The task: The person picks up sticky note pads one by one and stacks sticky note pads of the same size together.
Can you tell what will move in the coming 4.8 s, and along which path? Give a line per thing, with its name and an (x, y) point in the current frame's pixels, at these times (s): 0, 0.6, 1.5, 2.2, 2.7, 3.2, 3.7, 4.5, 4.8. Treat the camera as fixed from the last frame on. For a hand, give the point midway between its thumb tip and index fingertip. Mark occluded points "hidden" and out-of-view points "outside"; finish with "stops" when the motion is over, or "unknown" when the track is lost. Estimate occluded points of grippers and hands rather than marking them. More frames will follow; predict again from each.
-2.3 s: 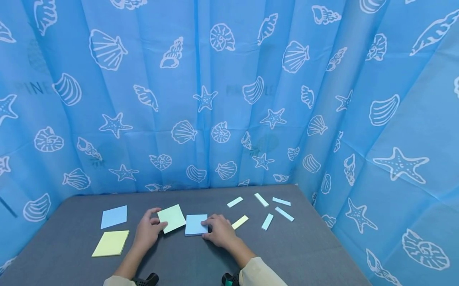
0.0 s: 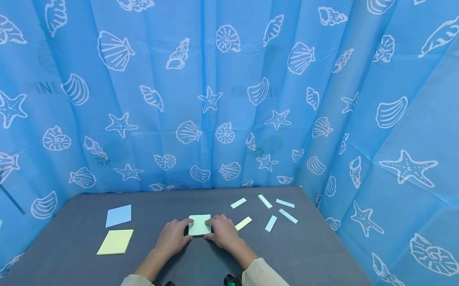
left hand: (198, 230) (198, 231) (198, 231) (197, 232) (183, 231) (158, 231) (139, 238) (129, 239) (128, 238)

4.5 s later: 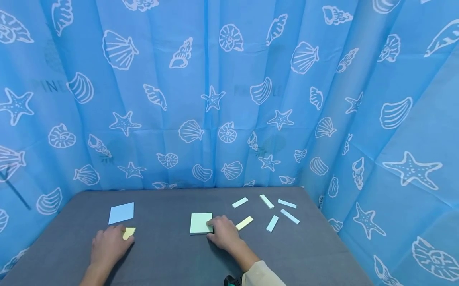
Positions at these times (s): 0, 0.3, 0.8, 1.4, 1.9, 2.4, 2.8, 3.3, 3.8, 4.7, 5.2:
yellow square sticky note pad: (120, 238) (120, 237) (123, 234) (140, 228) (141, 230) (149, 231) (154, 231) (156, 232) (155, 232) (156, 231) (160, 230)
left hand: (132, 236) (131, 236) (133, 234) (151, 234) (152, 233) (155, 235) (159, 237) (160, 234) (160, 233) (155, 233) (159, 229)

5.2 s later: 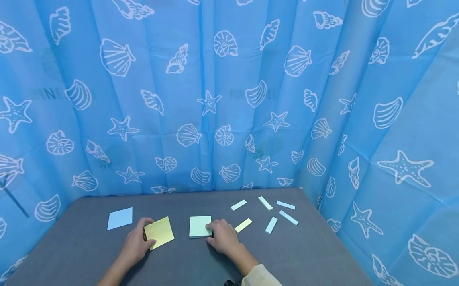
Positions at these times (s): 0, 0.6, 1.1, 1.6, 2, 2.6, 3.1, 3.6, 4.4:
yellow square sticky note pad: (158, 233) (168, 227) (178, 225) (181, 227) (186, 227) (192, 227) (196, 227) (199, 226) (200, 225)
left hand: (158, 232) (162, 223) (171, 221) (175, 222) (182, 225) (189, 229) (193, 229) (196, 230) (198, 231)

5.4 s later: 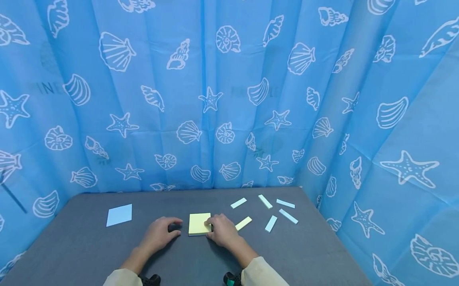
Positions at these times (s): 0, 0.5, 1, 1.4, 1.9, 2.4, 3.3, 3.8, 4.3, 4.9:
blue square sticky note pad: (120, 214) (120, 214) (120, 214) (119, 216) (125, 220) (131, 225) (134, 228) stops
left hand: (186, 228) (166, 225) (149, 222) (142, 224) (147, 229) (150, 235) (142, 235) stops

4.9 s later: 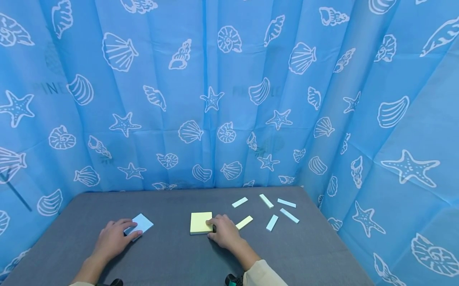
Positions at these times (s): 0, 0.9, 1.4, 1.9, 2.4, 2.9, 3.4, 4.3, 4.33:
blue square sticky note pad: (138, 226) (137, 225) (138, 224) (140, 223) (147, 221) (164, 219) (183, 221) (195, 221) (196, 221)
left hand: (144, 229) (136, 228) (136, 225) (138, 224) (140, 217) (154, 217) (174, 217) (198, 227) (198, 227)

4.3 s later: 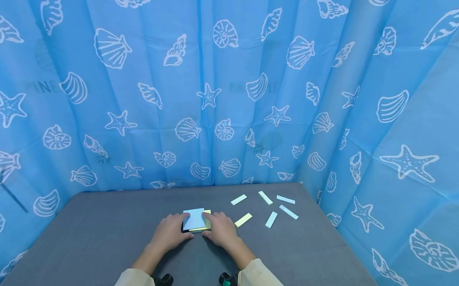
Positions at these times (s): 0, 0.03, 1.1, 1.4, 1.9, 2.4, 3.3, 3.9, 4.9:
blue square sticky note pad: (194, 219) (194, 219) (200, 220) (200, 219) (199, 210) (197, 201) stops
left hand: (196, 226) (197, 226) (198, 227) (197, 226) (196, 217) (193, 207) (193, 211) stops
right hand: (207, 224) (207, 224) (211, 226) (212, 225) (210, 217) (207, 207) (209, 208) (229, 219) (238, 222)

